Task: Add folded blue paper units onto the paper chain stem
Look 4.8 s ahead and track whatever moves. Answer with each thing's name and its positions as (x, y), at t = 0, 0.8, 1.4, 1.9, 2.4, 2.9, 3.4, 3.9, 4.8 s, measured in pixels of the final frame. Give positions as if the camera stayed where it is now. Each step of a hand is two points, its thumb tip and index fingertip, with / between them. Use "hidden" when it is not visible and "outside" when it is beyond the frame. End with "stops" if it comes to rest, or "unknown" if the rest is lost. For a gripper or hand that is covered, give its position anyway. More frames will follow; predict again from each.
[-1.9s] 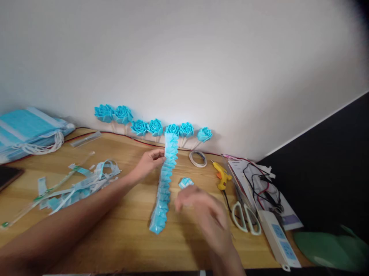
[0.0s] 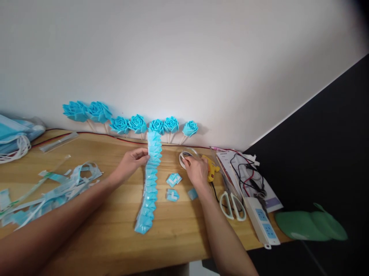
right hand: (184, 159)/(184, 161) (183, 162)/(184, 166) (184, 161)/(186, 165) (182, 163)/(186, 166) (183, 162)/(184, 164) (182, 164)/(185, 165) (182, 164)/(183, 165) (179, 160)/(182, 163) (185, 156)/(185, 146)

